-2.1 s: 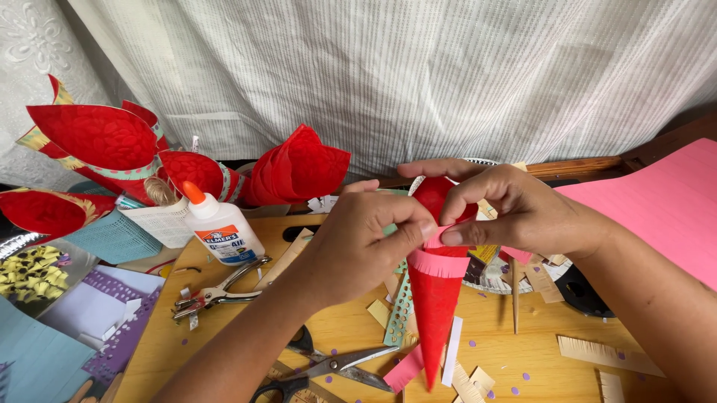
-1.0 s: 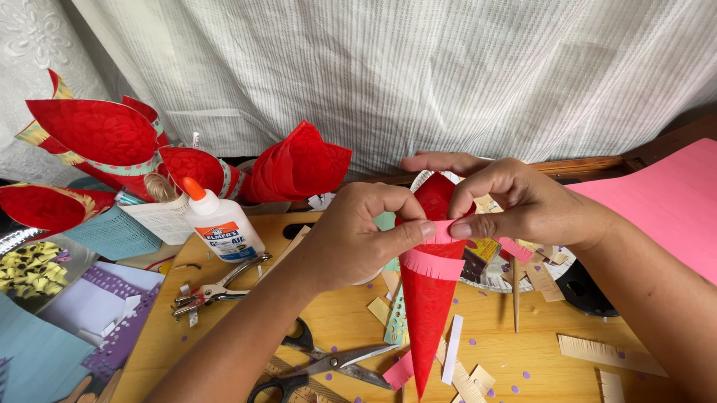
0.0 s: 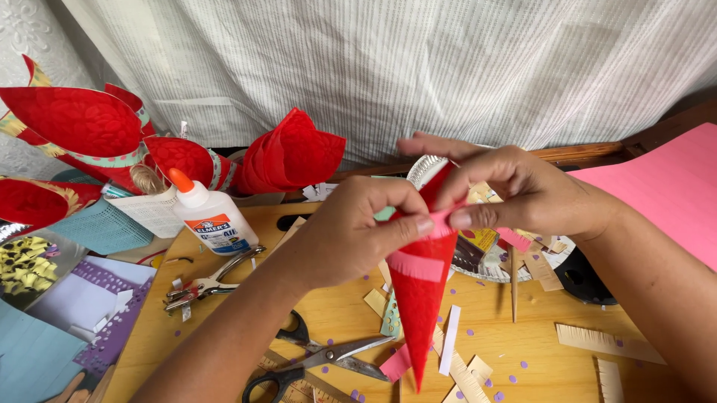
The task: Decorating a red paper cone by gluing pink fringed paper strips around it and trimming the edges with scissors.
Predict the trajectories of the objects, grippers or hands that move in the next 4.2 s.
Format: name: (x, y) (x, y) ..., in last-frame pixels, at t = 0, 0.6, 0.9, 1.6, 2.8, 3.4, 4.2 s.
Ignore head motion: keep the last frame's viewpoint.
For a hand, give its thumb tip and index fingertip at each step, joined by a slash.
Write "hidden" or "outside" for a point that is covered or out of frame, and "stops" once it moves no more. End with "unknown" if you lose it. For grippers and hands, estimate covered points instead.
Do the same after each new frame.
red paper cone with pink fringe: (421, 278) (415, 201) (431, 171) (536, 226) (519, 244) (516, 251) (521, 252)
left hand: (435, 221)/(424, 236) (384, 160)/(389, 174) (383, 149)/(370, 117) (424, 280)/(412, 290) (413, 288)/(460, 300) (427, 235)/(473, 233) (307, 114)/(270, 142)
right hand: (457, 223)/(443, 211) (419, 241)/(391, 209) (424, 221)/(421, 199) (527, 267)/(505, 253) (516, 274)/(504, 262) (523, 278)/(505, 274) (536, 277)/(517, 297)

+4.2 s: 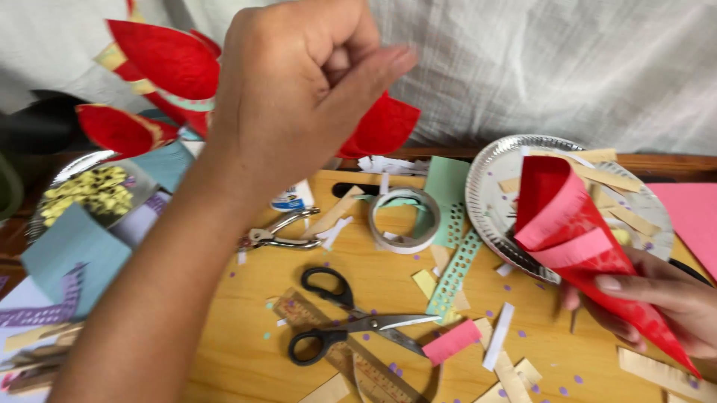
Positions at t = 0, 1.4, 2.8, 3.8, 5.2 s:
red paper cone with pink fringe: (585, 255) (575, 253) (592, 255) (581, 269) (568, 312)
white Elmer's glue bottle: (289, 197) (489, 122) (478, 122) (539, 159) (519, 192)
left hand: (406, 65)/(360, 92) (507, 131)/(493, 115) (510, 166)/(511, 147) (542, 218)/(542, 198) (535, 217)/(510, 194)
right hand: (598, 284)/(570, 301) (580, 286)/(553, 278) (596, 292)/(548, 262) (582, 305)/(546, 231) (569, 286)/(523, 301)

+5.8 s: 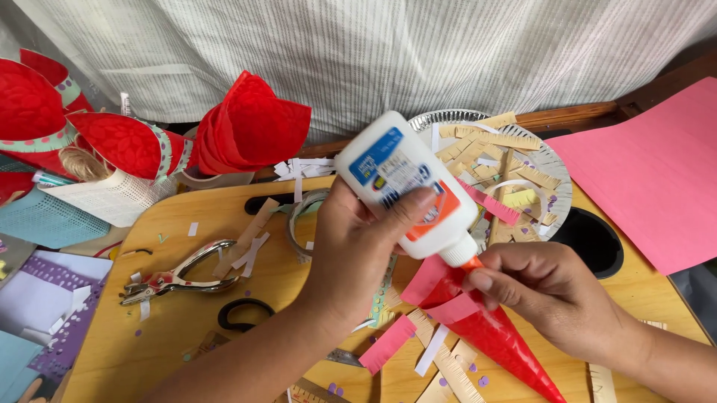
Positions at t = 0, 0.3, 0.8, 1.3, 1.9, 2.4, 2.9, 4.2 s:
red paper cone with pink fringe: (475, 319) (475, 319) (469, 282) (498, 232) (480, 258) (474, 274) stops
white Elmer's glue bottle: (407, 188) (334, 139) (278, 83) (285, 109) (342, 121) (370, 136) (414, 163) (422, 169)
left hand: (422, 192)/(405, 173) (346, 137)/(333, 130) (336, 128)/(309, 108) (304, 111)/(307, 106) (368, 153)/(353, 120) (413, 198)/(406, 166) (439, 230)/(428, 193) (442, 233)/(423, 201)
right hand: (476, 280)/(478, 300) (466, 349)/(473, 228) (476, 330)/(468, 219) (543, 261)/(491, 240) (489, 301)/(462, 215) (473, 311)/(452, 212) (474, 312)/(441, 224) (471, 316)/(438, 226)

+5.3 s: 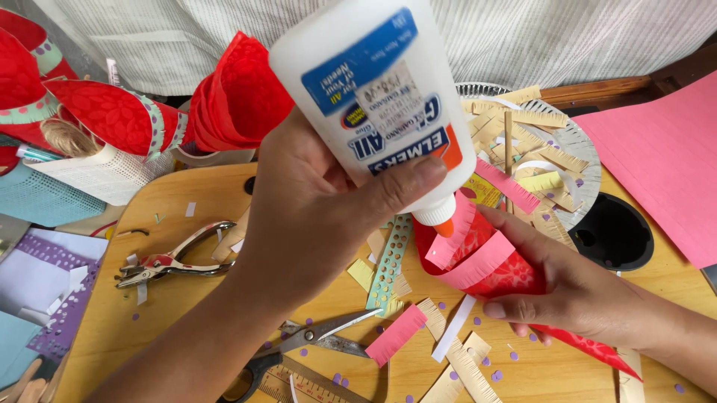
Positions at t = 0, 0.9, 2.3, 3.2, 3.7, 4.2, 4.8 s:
white Elmer's glue bottle: (379, 110) (435, 137) (423, 128) (423, 120) (437, 133) (342, 84) (362, 84)
left hand: (440, 172)/(428, 134) (467, 212)/(462, 185) (465, 200)/(460, 184) (466, 205)/(458, 176) (467, 208)/(461, 181) (412, 148)/(404, 118) (438, 177)/(427, 137)
right hand: (485, 309)/(460, 205) (484, 310)/(459, 211) (482, 316)/(461, 205) (476, 322)/(457, 209) (475, 321)/(452, 211) (479, 314)/(456, 206) (480, 322)/(459, 213)

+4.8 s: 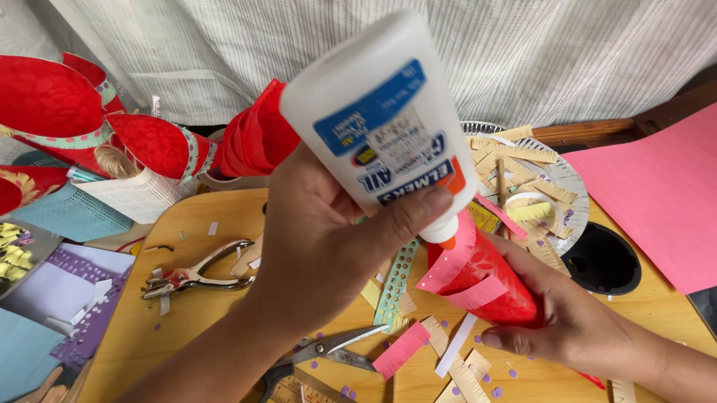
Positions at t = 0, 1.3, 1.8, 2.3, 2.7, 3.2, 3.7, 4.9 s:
red paper cone with pink fringe: (491, 289) (492, 285) (491, 289) (491, 290) (489, 287) (490, 271) stops
white Elmer's glue bottle: (383, 130) (364, 116) (413, 143) (416, 144) (346, 113) (347, 109) (399, 135) (330, 106)
left hand: (440, 200)/(432, 170) (429, 188)/(422, 157) (455, 213)/(440, 174) (454, 213)/(442, 182) (399, 159)/(394, 133) (415, 171)/(406, 145) (446, 206)/(428, 179) (397, 156)/(388, 131)
right hand: (480, 338)/(460, 237) (499, 302)/(458, 235) (492, 307)/(459, 237) (492, 309)/(456, 240) (491, 315)/(457, 249) (503, 302)/(467, 235) (500, 300)/(473, 227) (496, 310)/(473, 229)

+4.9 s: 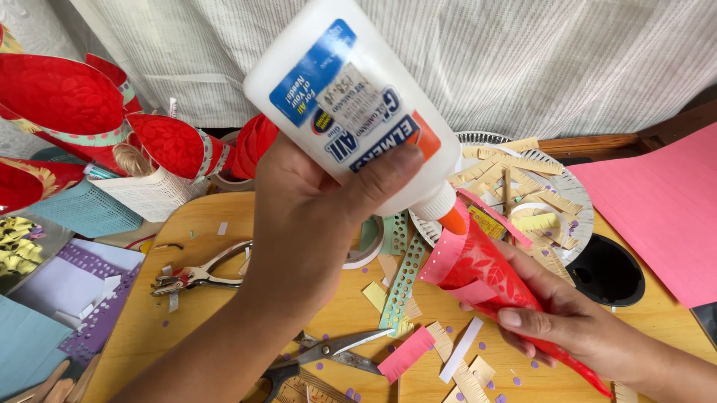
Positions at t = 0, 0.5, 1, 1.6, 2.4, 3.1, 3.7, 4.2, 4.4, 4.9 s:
white Elmer's glue bottle: (354, 112) (433, 147) (435, 149) (367, 113) (420, 138) (430, 146) (371, 115) (375, 118) (387, 123) (394, 126)
left hand: (417, 162)/(407, 138) (470, 218)/(465, 191) (468, 217)/(458, 182) (435, 183)/(428, 153) (459, 217)/(446, 178) (459, 216)/(442, 173) (433, 188)/(423, 152) (426, 180)/(417, 143) (434, 186)/(428, 154) (439, 191)/(431, 160)
right hand: (503, 318)/(480, 238) (496, 327)/(479, 238) (494, 329)/(473, 242) (507, 311)/(475, 239) (500, 311)/(480, 227) stops

